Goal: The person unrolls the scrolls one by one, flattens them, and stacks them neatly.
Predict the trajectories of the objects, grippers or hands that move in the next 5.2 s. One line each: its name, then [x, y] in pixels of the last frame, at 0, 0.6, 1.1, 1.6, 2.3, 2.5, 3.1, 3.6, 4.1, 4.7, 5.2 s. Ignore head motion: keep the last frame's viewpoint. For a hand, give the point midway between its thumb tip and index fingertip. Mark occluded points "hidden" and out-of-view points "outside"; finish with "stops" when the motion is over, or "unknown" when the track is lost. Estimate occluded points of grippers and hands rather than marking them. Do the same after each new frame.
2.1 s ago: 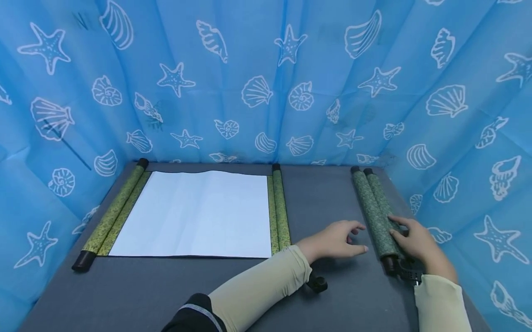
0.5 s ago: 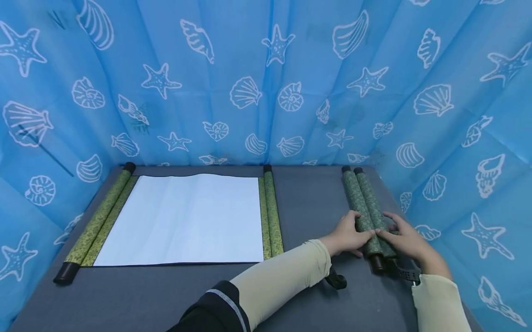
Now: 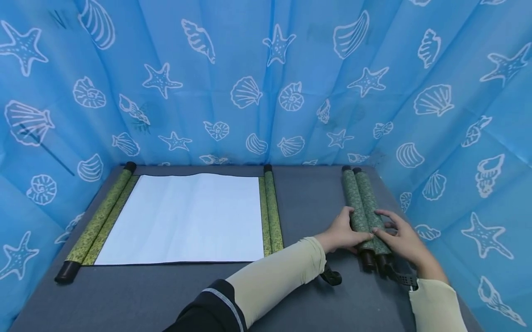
dark green patterned scroll: [363, 212] [347, 196] [311, 180] [269, 185] [239, 184] [237, 187] [238, 191] [237, 189] [238, 186] [236, 184] [241, 183]
left hand: [370, 221] [353, 205] [307, 185] [255, 187] [224, 188] [221, 190] [210, 183] [215, 188] [213, 184] [204, 181] [206, 180]
right hand: [379, 219] [363, 207] [326, 192] [278, 191] [258, 188] [254, 192] [268, 185] [265, 185] [271, 183] [274, 181] [279, 180]

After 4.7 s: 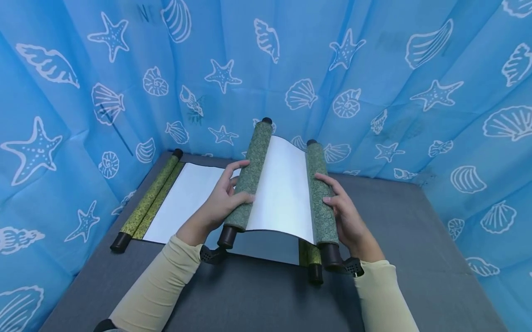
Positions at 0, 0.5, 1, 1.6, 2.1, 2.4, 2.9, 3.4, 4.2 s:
dark green patterned scroll: [283, 184] [289, 185] [290, 182] [288, 182] [289, 183] [287, 180] [288, 180] [291, 174] [293, 175]
left hand: [257, 178] [259, 177] [245, 167] [246, 171] [245, 168] [237, 166] [228, 157] [234, 166] [228, 163]
right hand: [325, 187] [330, 186] [345, 179] [344, 180] [346, 178] [357, 175] [365, 171] [365, 175] unknown

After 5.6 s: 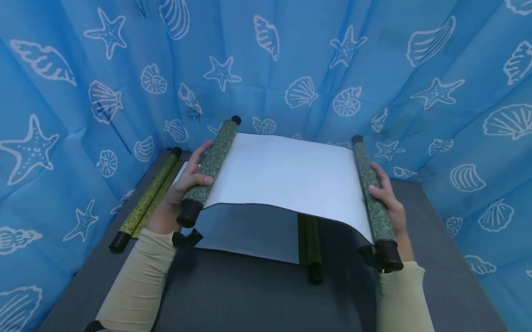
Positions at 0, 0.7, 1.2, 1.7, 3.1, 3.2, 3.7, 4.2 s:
left hand: [218, 158] [210, 156] [213, 154] [196, 150] [203, 156] [202, 156] [192, 150] unknown
right hand: [377, 172] [389, 173] [384, 174] [387, 172] [395, 174] [398, 175] [410, 175] [416, 177]

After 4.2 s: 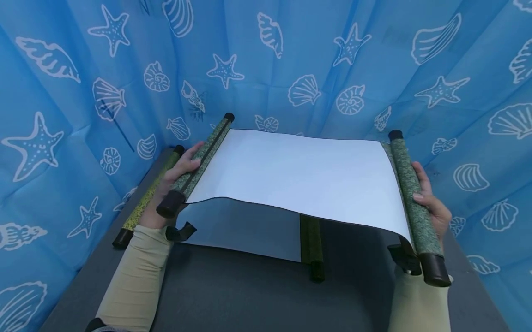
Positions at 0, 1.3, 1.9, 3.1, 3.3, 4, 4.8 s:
dark green patterned scroll: [303, 172] [314, 175] [311, 178] [289, 178] [285, 180] [268, 186] [243, 197]
right hand: [420, 176] [446, 179] [438, 178] [406, 175] [402, 179] [380, 192] [351, 192]

